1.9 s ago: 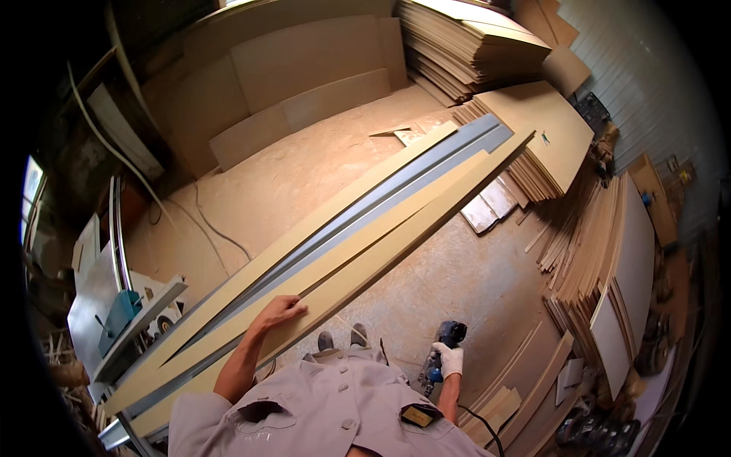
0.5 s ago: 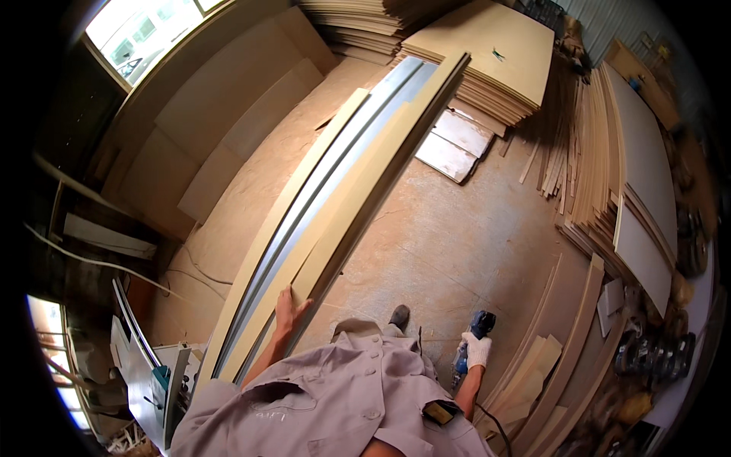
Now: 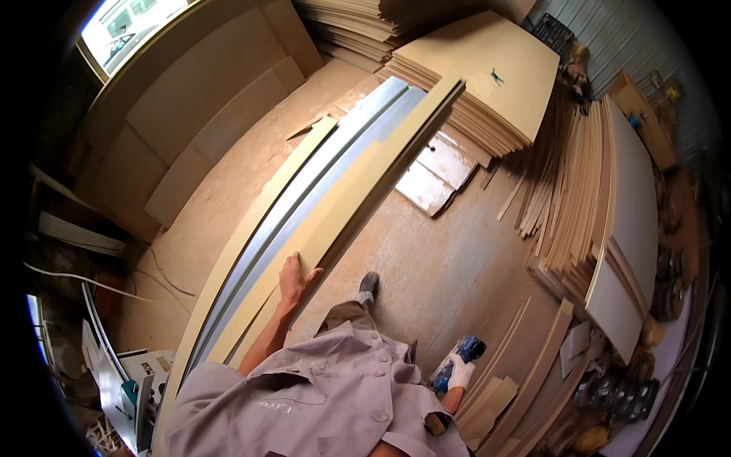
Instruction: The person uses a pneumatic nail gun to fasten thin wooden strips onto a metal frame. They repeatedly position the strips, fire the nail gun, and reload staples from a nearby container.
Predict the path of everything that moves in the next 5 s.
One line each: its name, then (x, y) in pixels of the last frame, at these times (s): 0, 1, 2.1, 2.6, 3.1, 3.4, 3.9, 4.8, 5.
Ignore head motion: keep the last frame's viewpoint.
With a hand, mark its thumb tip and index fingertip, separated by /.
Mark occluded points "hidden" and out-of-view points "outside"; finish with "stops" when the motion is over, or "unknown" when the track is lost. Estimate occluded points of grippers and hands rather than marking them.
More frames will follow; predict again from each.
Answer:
blue pneumatic nail gun: (463, 358) (534, 195) (468, 97) (471, 99) (470, 99) (469, 100) (470, 100) (483, 87) (486, 86)
stack of long wooden strips: (326, 228) (387, 151) (417, 128) (419, 112) (421, 102) (421, 103) (419, 106) (417, 115) (418, 117)
left hand: (320, 270)/(297, 253) (422, 126)/(408, 118) (446, 128)/(430, 113) (461, 116)/(445, 99) (463, 113)/(446, 96) (464, 113)/(447, 96) (466, 112)/(447, 95) stops
right hand: (455, 353)/(459, 353) (525, 195)/(528, 196) (472, 99)/(472, 102) (476, 101)/(477, 104) (477, 101)/(473, 102) (475, 101)/(471, 102) (477, 103)/(472, 103) (487, 92)/(488, 92) (489, 92)/(491, 92)

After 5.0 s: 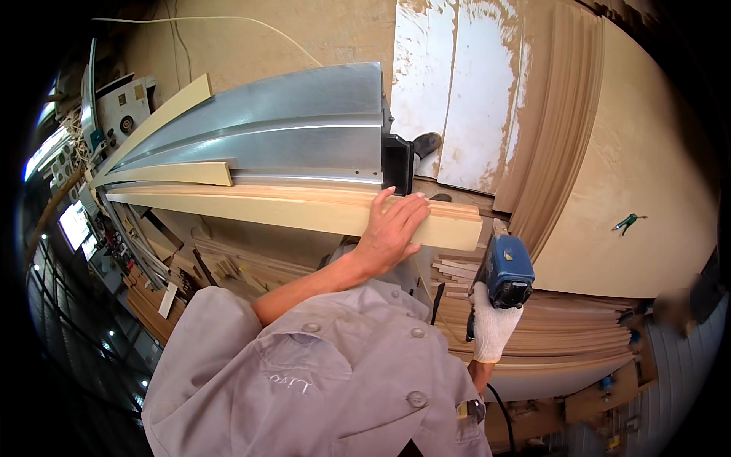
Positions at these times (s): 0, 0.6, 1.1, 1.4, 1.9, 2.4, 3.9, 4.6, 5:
blue pneumatic nail gun: (506, 272) (500, 283) (494, 283) (492, 303) (479, 285) (471, 289) (378, 263) (342, 255) (378, 251)
stack of long wooden strips: (268, 206) (268, 203) (268, 201) (264, 207) (257, 209) (254, 207) (215, 198) (213, 196) (210, 194)
left hand: (414, 248)/(427, 210) (413, 253)/(426, 214) (413, 253)/(429, 212) (419, 245)/(437, 209) (424, 239)/(439, 206) (425, 234)/(440, 201) (274, 208)/(271, 184) stops
right hand: (476, 286)/(489, 282) (467, 296)/(491, 292) (462, 296)/(490, 290) (462, 312)/(481, 303) (456, 301)/(471, 286) (445, 308)/(459, 296) (356, 276)/(368, 275) (322, 266)/(332, 266) (356, 262)/(367, 260)

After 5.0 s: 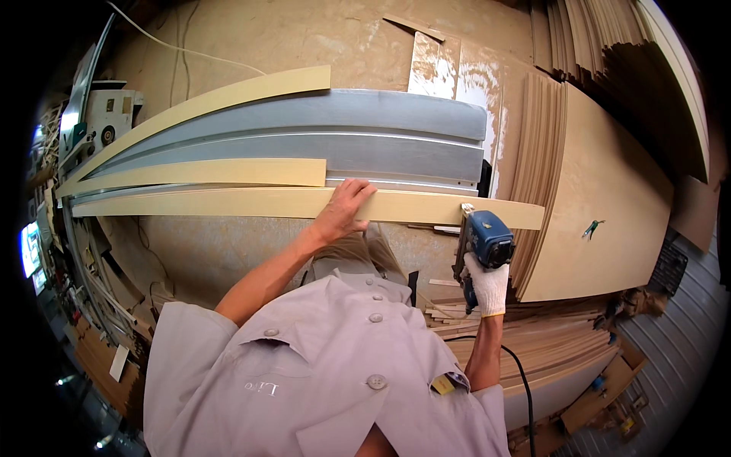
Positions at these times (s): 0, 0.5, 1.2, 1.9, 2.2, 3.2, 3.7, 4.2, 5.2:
blue pneumatic nail gun: (485, 242) (515, 245) (484, 255) (483, 257) (501, 258) (538, 248) (459, 256) (324, 246) (302, 237)
stack of long wooden strips: (280, 202) (280, 204) (276, 206) (278, 204) (280, 204) (277, 204) (261, 201) (242, 204) (243, 205)
left hand: (364, 222)/(374, 192) (359, 219)/(369, 190) (360, 217)/(370, 188) (363, 218)/(373, 188) (361, 217)/(371, 187) (362, 216)/(372, 186) (328, 216)/(334, 185) (232, 220)/(231, 193) (233, 220)/(233, 192)
right hand: (466, 257)/(471, 255) (499, 253)/(500, 253) (467, 266)/(469, 267) (465, 266)/(468, 264) (483, 266)/(485, 265) (523, 248)/(527, 248) (438, 260)/(446, 259) (307, 262)/(313, 266) (286, 256)/(296, 250)

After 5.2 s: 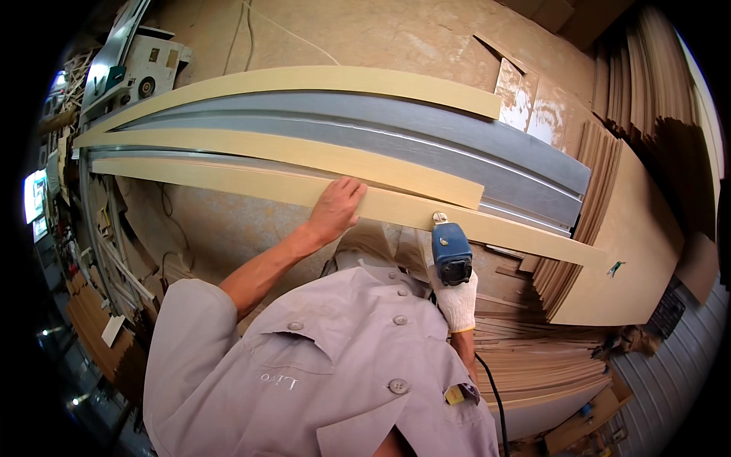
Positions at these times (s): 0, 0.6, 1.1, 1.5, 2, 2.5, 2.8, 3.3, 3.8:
blue pneumatic nail gun: (451, 252) (480, 253) (513, 257) (538, 265) (544, 265) (496, 267) (444, 254) (472, 261) (477, 265)
stack of long wooden strips: (371, 203) (381, 204) (388, 202) (392, 202) (388, 199) (388, 200) (381, 199) (381, 200) (373, 203)
left hand: (353, 217)/(364, 188) (347, 212)/(360, 185) (340, 209)/(354, 182) (339, 208)/(352, 182) (344, 208)/(357, 179) (348, 207)/(360, 180) (351, 208)/(362, 179) (351, 209)/(363, 180) (371, 200)/(368, 181)
right hand: (431, 269)/(440, 264) (466, 268)/(468, 266) (496, 271)/(500, 268) (523, 270)/(523, 274) (528, 268)/(530, 268) (478, 276)/(481, 271) (431, 271)/(437, 266) (456, 275)/(462, 270) (459, 282)/(465, 275)

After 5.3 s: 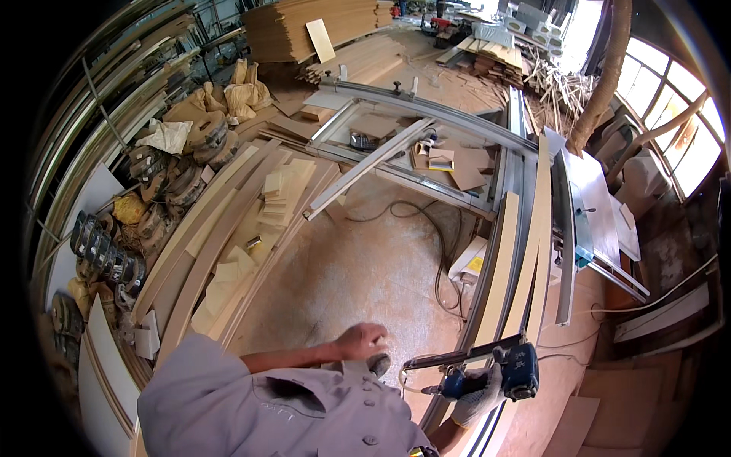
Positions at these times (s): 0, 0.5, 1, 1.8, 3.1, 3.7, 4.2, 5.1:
blue pneumatic nail gun: (493, 372) (509, 310) (496, 268) (504, 241) (498, 224) (494, 245) (494, 259) (497, 296)
strip of metal nails: hidden hidden hidden hidden (492, 216) (492, 232) (489, 254) hidden
left hand: (384, 349)/(381, 337) (417, 199)/(415, 198) (433, 176)/(432, 177) (439, 178)/(439, 178) (489, 216)/(488, 218) (489, 230)/(484, 229) (485, 251)/(483, 256) (498, 286)/(491, 289)
right hand: (498, 366)/(487, 372) (515, 306)/(506, 308) (500, 268)/(495, 269) (501, 247)/(495, 248) (499, 221)/(492, 221) (496, 243)/(489, 240) (498, 255)/(491, 255) (502, 297)/(495, 290)

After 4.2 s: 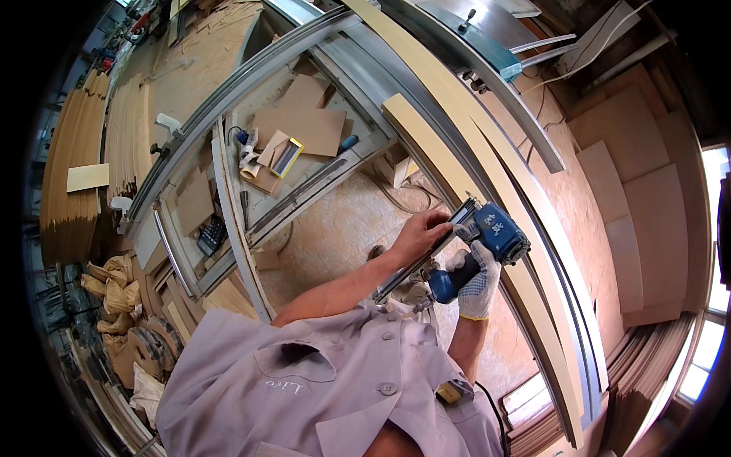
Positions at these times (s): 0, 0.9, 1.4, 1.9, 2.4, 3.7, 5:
blue pneumatic nail gun: (480, 247) (511, 268) (509, 271) (528, 276) (536, 295) (548, 444) (562, 437)
stack of long wooden strips: (519, 280) (519, 280) (519, 280) (519, 280) (519, 280) (586, 418) (582, 422)
left hand: (449, 223)/(450, 225) (494, 238)/(485, 238) (493, 236)/(483, 244) (415, 232)/(425, 235) (457, 237)/(471, 239) (564, 401)/(573, 394) (555, 405)/(568, 393)
right hand: (480, 243)/(468, 237) (517, 268)/(501, 258) (515, 271)/(498, 260) (530, 275)/(520, 263) (531, 298)/(520, 284) (546, 440)/(545, 441) (557, 440)/(558, 440)

